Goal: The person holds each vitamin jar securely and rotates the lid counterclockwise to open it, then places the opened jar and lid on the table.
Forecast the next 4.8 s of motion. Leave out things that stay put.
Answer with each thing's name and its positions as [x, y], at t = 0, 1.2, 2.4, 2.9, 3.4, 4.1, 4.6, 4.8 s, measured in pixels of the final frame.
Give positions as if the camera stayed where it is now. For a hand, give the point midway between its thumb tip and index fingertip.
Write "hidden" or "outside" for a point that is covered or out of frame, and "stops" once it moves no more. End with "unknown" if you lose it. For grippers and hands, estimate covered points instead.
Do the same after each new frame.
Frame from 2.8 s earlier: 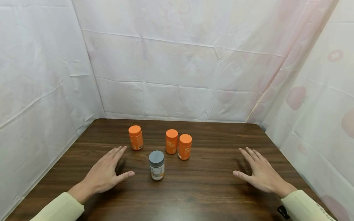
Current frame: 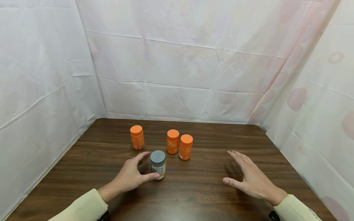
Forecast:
gray vitamin jar with white label: [159, 170] [158, 170] [159, 170] [159, 170] [160, 171] [163, 173] [165, 175] [166, 176]
gray jar lid with orange inside: [158, 157] [158, 157] [158, 157] [159, 158] [161, 158] [165, 161] [168, 163] [170, 165]
left hand: [153, 164] [160, 165] [161, 169] [161, 169] [164, 170] [166, 173] [169, 175] [170, 176]
right hand: [226, 166] [223, 168] [221, 169] [219, 171] [216, 172] [210, 175] [207, 177] [206, 178]

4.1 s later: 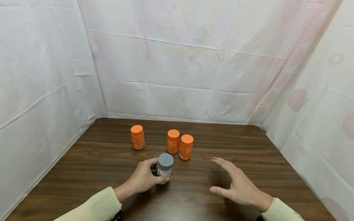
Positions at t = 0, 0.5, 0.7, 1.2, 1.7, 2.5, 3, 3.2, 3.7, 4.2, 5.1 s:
gray vitamin jar with white label: [163, 173] [165, 175] [167, 176] [169, 178] [172, 179] [176, 182] [178, 184] stops
gray jar lid with orange inside: [165, 161] [169, 163] [170, 164] [175, 168] [179, 170] [185, 174] [190, 177] [191, 178] stops
left hand: [167, 173] [169, 175] [171, 176] [174, 179] [177, 182] [181, 187] [185, 191] [186, 192] stops
right hand: [211, 175] [207, 177] [206, 178] [204, 178] [200, 178] [195, 178] [193, 178] [191, 179] [189, 181] stops

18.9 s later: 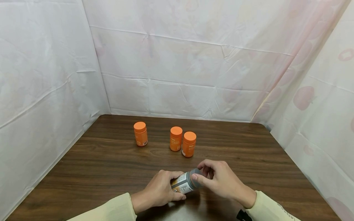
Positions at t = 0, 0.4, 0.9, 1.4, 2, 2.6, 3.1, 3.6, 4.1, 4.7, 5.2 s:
gray vitamin jar with white label: [181, 184] [181, 184] [181, 184] [181, 183] [182, 183] [181, 183] [181, 182] [180, 179] [178, 176] [174, 172] [171, 168]
gray jar lid with orange inside: [196, 175] [196, 176] [197, 176] [200, 175] [205, 173] [206, 171] [207, 170] [207, 169] [210, 165] [216, 161] [221, 157]
left hand: [187, 192] [187, 192] [187, 192] [187, 192] [186, 191] [186, 191] [186, 190] [185, 185] [182, 181] [179, 175] [177, 171]
right hand: [194, 175] [194, 178] [193, 180] [197, 179] [204, 176] [203, 173] [205, 173] [206, 171] [208, 167] [214, 163] [220, 158]

